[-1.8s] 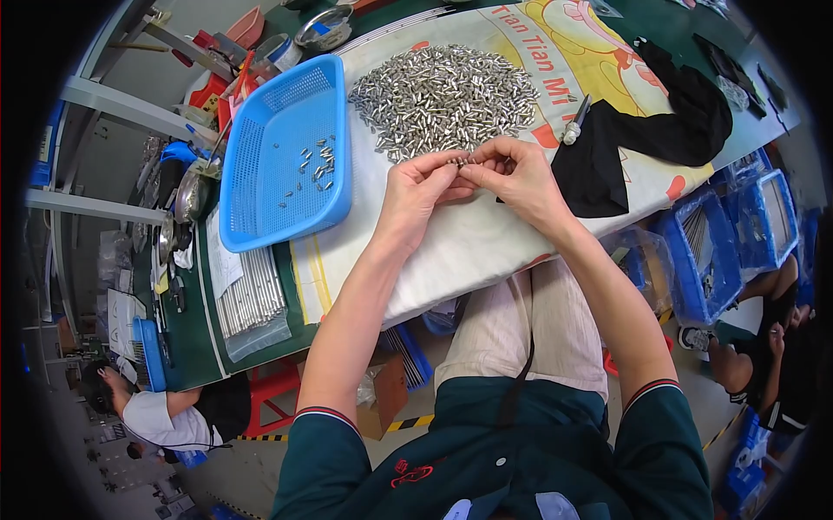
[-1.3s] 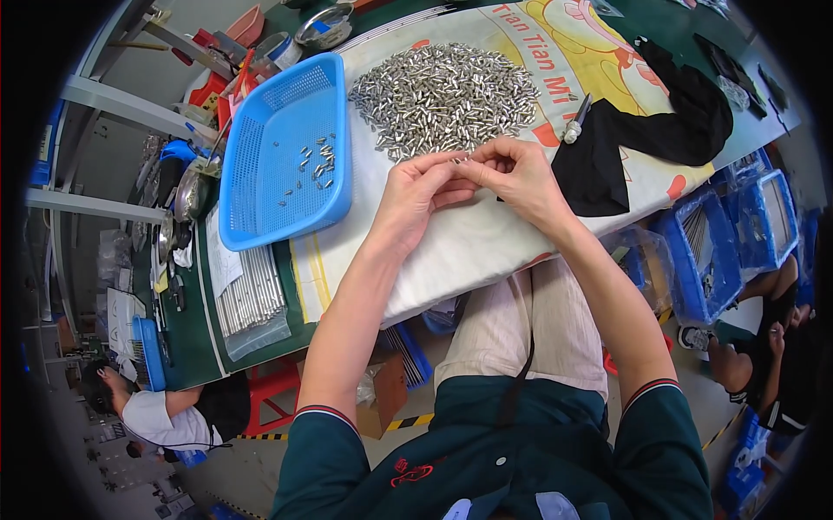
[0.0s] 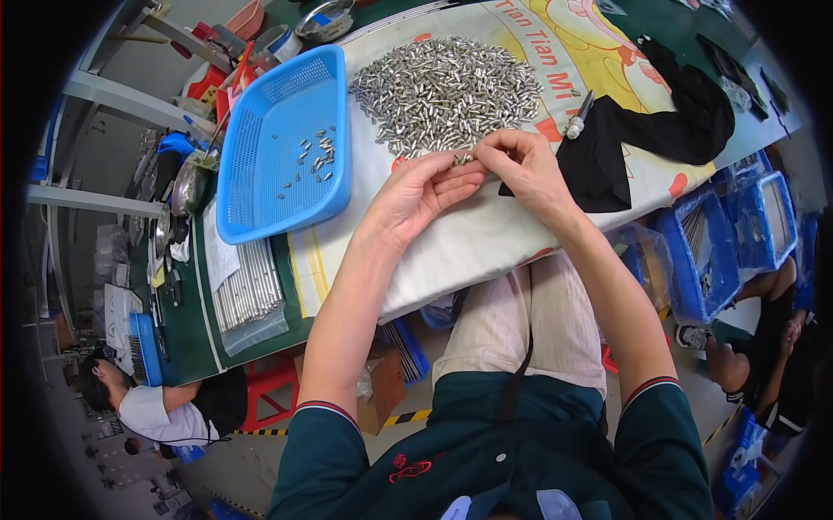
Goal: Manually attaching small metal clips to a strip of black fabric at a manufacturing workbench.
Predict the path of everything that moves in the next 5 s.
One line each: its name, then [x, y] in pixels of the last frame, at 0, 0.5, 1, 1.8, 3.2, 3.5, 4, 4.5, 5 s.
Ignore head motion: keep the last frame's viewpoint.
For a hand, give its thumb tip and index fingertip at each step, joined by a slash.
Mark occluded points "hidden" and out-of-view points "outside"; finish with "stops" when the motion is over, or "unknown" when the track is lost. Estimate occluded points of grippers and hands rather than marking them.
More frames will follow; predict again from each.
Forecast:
bunch of small silver metal clips: [462, 159] [460, 161] [464, 162] [455, 171] [445, 162] [447, 166] [452, 168] [460, 160] [461, 161]
left hand: [442, 155]/[457, 156] [448, 153]/[462, 159] [451, 154]/[461, 164] [452, 157]/[462, 166] [402, 131]/[460, 133] [407, 129]/[472, 134] [442, 140]/[461, 149] [450, 151]/[458, 163] [452, 150]/[457, 165]
right hand: [474, 152]/[472, 160] [470, 164]/[475, 156] [471, 161]/[472, 158] [475, 154]/[472, 154] [471, 165]/[465, 155] [466, 170]/[459, 161] [472, 160]/[477, 150] stops

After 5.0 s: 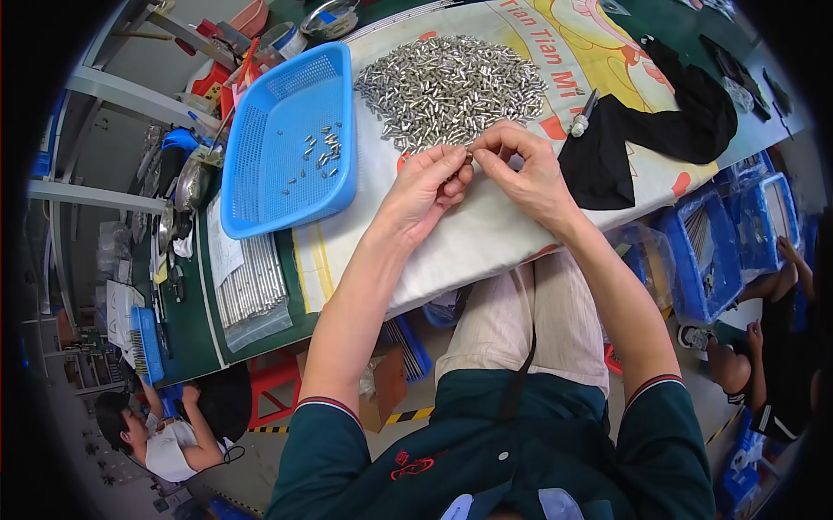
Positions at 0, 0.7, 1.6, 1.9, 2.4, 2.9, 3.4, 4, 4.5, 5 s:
left hand: [458, 147]/[463, 161] [453, 149]/[459, 164] [390, 177]/[397, 168] [419, 166]/[422, 160] [445, 189]/[448, 178] [433, 191]/[430, 185] [425, 185]/[428, 180] [451, 188]/[451, 185] [433, 205]/[436, 201] [435, 205]/[439, 199]
right hand: [477, 155]/[472, 152] [482, 145]/[481, 143] [453, 151]/[447, 147] [452, 158]/[442, 152] [500, 168]/[497, 161] [473, 172]/[467, 169] [521, 154]/[516, 145] [504, 159]/[503, 154] [520, 144]/[519, 138] [528, 146]/[530, 141]

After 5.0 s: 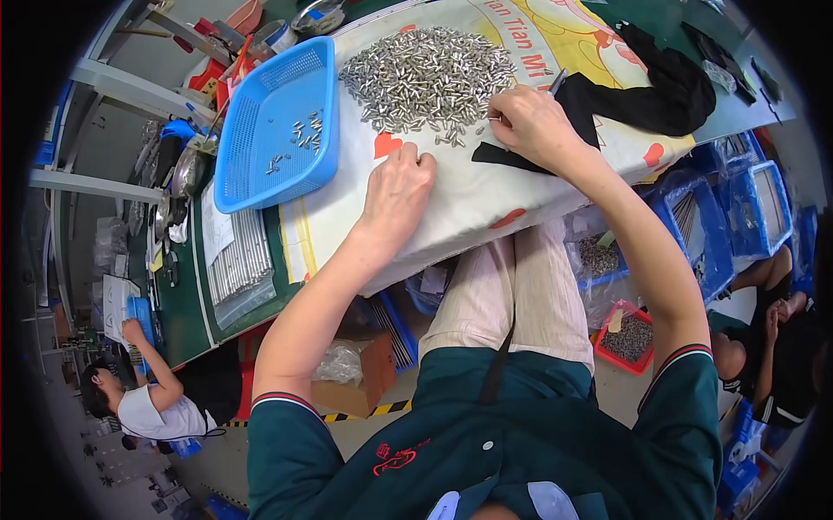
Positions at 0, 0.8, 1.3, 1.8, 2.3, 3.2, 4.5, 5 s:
left hand: [409, 178]/[413, 173] [424, 134]/[426, 133] [411, 144]/[416, 137] [413, 149]/[415, 149] [413, 155]/[416, 151] [426, 129]/[430, 119] [433, 132]/[442, 127] [437, 134]/[445, 128]
right hand: [496, 121]/[498, 117] [489, 110]/[484, 106] [490, 111]/[486, 110] [484, 112]/[480, 112] [487, 120]/[482, 119] [460, 121]/[462, 119] [447, 138]/[451, 132] [447, 140]/[454, 136]

